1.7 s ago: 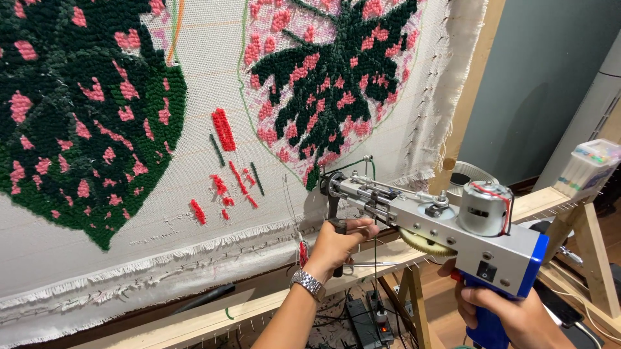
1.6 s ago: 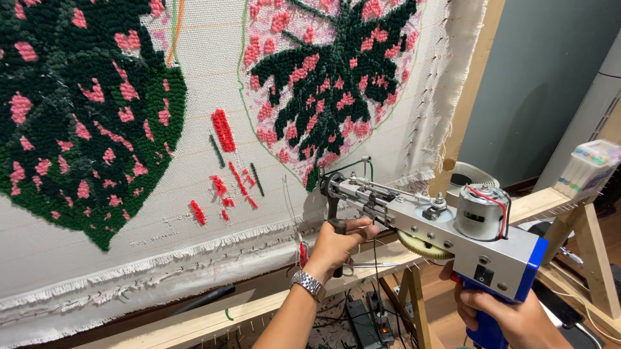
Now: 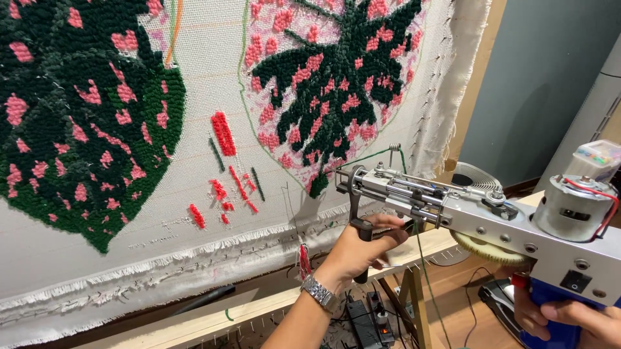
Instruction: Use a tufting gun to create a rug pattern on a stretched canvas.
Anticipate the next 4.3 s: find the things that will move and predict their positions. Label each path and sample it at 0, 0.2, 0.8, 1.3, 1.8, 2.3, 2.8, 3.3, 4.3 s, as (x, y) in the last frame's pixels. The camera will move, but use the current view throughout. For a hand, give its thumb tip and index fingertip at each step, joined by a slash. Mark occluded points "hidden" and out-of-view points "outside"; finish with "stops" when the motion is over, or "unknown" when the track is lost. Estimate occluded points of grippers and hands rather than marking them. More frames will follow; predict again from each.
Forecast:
silver and blue tufting gun: (505, 233) (493, 231) (524, 237) (497, 230) (484, 229) (453, 226) (450, 227) (468, 226) (515, 232)
green yarn strand: (419, 242) (400, 254) (404, 244) (396, 254) (394, 251) (380, 244) (373, 229) (369, 224) (409, 249)
left hand: (396, 238)/(400, 224) (393, 239)/(390, 216) (403, 242)/(413, 241) (394, 246)/(406, 247) (392, 244)/(403, 246) (381, 222)/(387, 228) (379, 225)/(386, 223) (382, 225)/(389, 217) (410, 241)/(419, 239)

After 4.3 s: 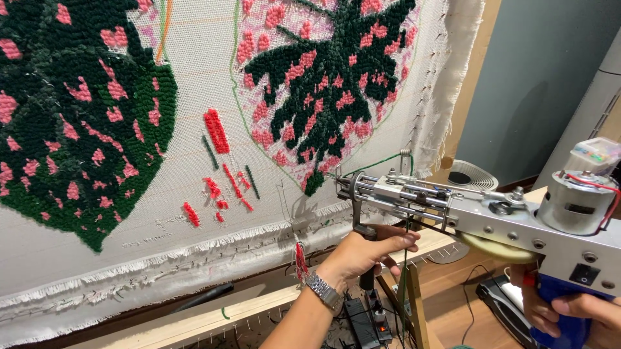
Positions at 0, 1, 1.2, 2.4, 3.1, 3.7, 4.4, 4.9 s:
silver and blue tufting gun: (511, 230) (475, 225) (458, 225) (507, 232) (514, 236) (519, 218) (542, 217) (552, 225)
green yarn strand: (406, 247) (386, 248) (376, 245) (408, 248) (417, 250) (406, 249) (434, 240) (435, 231)
left hand: (406, 240)/(415, 238) (388, 242)/(396, 244) (378, 229)/(384, 231) (405, 236)/(400, 223) (410, 239)/(410, 220) (399, 239)/(417, 234) (379, 208)/(385, 216) (319, 177)/(331, 168)
right hand: (559, 306)/(526, 279) (531, 298)/(500, 271) (507, 303)/(476, 271) (562, 311)/(528, 278) outside/(577, 274) (574, 294)/(516, 270) (595, 297)/(523, 267) (595, 294)/(525, 273)

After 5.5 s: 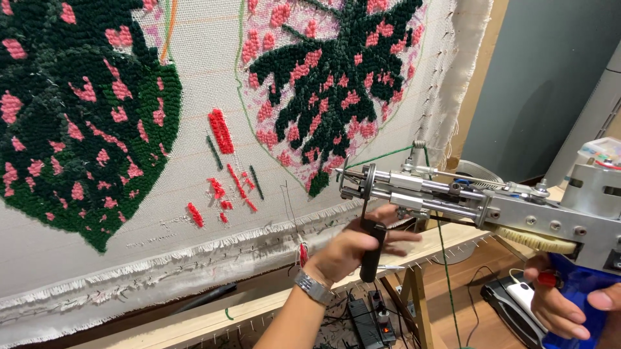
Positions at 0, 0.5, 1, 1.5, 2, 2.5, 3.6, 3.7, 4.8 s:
silver and blue tufting gun: (551, 221) (544, 227) (541, 230) (541, 237) (546, 237) (543, 236) (550, 193) (509, 170) (425, 163)
green yarn strand: (441, 242) (423, 249) (431, 249) (414, 254) (419, 255) (414, 256) (405, 242) (395, 238) (313, 235)
left hand: (377, 235)/(396, 202) (412, 247)/(422, 237) (411, 251)/(419, 239) (416, 255)/(428, 255) (414, 262)/(427, 257) (410, 260)/(427, 252) (393, 212)/(409, 214) (362, 205)/(380, 205) (283, 198)/(308, 199)
right hand: (598, 299)/(522, 271) (589, 302)/(526, 278) (581, 301)/(517, 274) (582, 303)/(519, 275) (588, 309)/(526, 287) (586, 305)/(515, 276) (419, 340)/(417, 342) (445, 320)/(458, 329) outside

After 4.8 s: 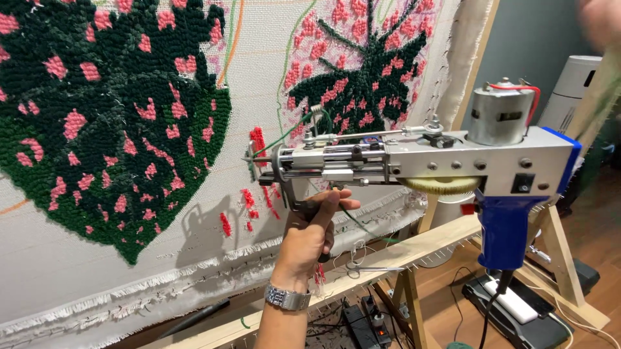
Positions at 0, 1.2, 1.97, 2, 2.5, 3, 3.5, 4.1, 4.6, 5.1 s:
silver and blue tufting gun: (454, 162) (435, 168) (430, 171) (431, 171) (429, 173) (428, 175) (434, 181) (436, 183) (432, 183) (430, 182)
green yarn strand: (359, 225) (319, 221) (317, 227) stops
left hand: (331, 194)/(347, 196) (313, 193)/(328, 193) (308, 195)/(324, 196) (309, 195)/(324, 196) (308, 195)/(322, 196) (307, 195)/(320, 196) (309, 196)/(322, 199) (311, 196)/(324, 202) (307, 195)/(320, 197) (307, 196)/(320, 199)
right hand: outside/(536, 8) (349, 198)/(351, 197) (341, 205)/(343, 205) (341, 205)/(344, 206) (339, 217)/(341, 215) (339, 217)/(342, 216) (337, 216)/(341, 214) (337, 211)/(339, 208) (339, 224)/(344, 223) (338, 258)/(340, 259)

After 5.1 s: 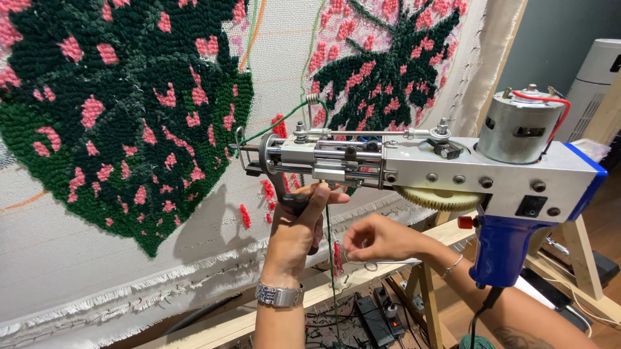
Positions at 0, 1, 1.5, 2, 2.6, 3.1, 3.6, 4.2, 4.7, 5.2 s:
silver and blue tufting gun: (458, 174) (469, 177) (477, 175) (484, 174) (535, 204) (531, 241) (508, 248) (507, 246) (490, 241) (482, 242)
green yarn strand: (328, 223) (335, 227) (345, 228) (354, 228) (398, 236) (423, 260) (415, 264) (413, 265) (405, 258) (403, 252)
left hand: (322, 188)/(335, 190) (331, 186)/(343, 194) (344, 188)/(353, 192) (353, 188)/(360, 188) (401, 211)/(408, 198) (429, 231)/(424, 241) (417, 245)/(420, 249) (419, 246)/(421, 248) (408, 239)/(413, 239) (405, 238)/(409, 235)
right hand: (350, 251)/(352, 251) (358, 286)/(356, 285) (385, 222)/(386, 215) (476, 195)/(437, 203) (548, 257)/(513, 243) (539, 295)/(526, 283) (525, 299)/(526, 290) (524, 297)/(525, 290) (512, 291)/(510, 285) (509, 295)/(507, 287)

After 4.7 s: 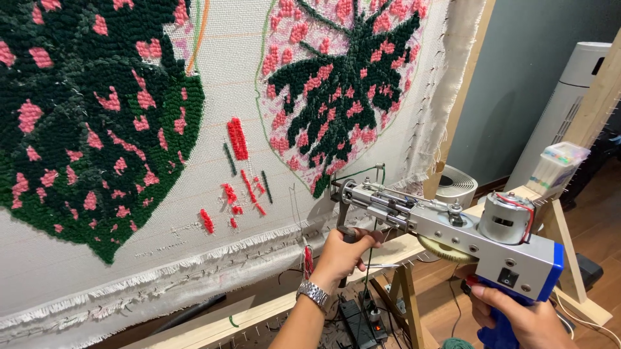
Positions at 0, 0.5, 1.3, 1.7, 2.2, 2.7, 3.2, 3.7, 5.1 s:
silver and blue tufting gun: (455, 238) (447, 239) (448, 232) (449, 229) (470, 235) (497, 245) (500, 246) (489, 243) (468, 233)
green yarn strand: (370, 256) (369, 250) (369, 248) (362, 251) (389, 246) (407, 246) (401, 251) (393, 256) (382, 252)
left hand: (372, 237)/(379, 237) (370, 236)/(375, 233) (372, 233)/(374, 230) (372, 230)/(374, 226) (382, 235)/(383, 229) (403, 239)/(403, 228) (401, 243)/(403, 240) (397, 246)/(403, 246) (391, 248)/(389, 251)
right hand: (477, 288)/(477, 283) (474, 292)/(473, 284) (470, 283)/(473, 279) (471, 280)/(473, 277) (492, 290)/(493, 274) (515, 296)/(515, 280) (518, 296)/(511, 279) (508, 293)/(505, 279) (490, 285)/(486, 276)

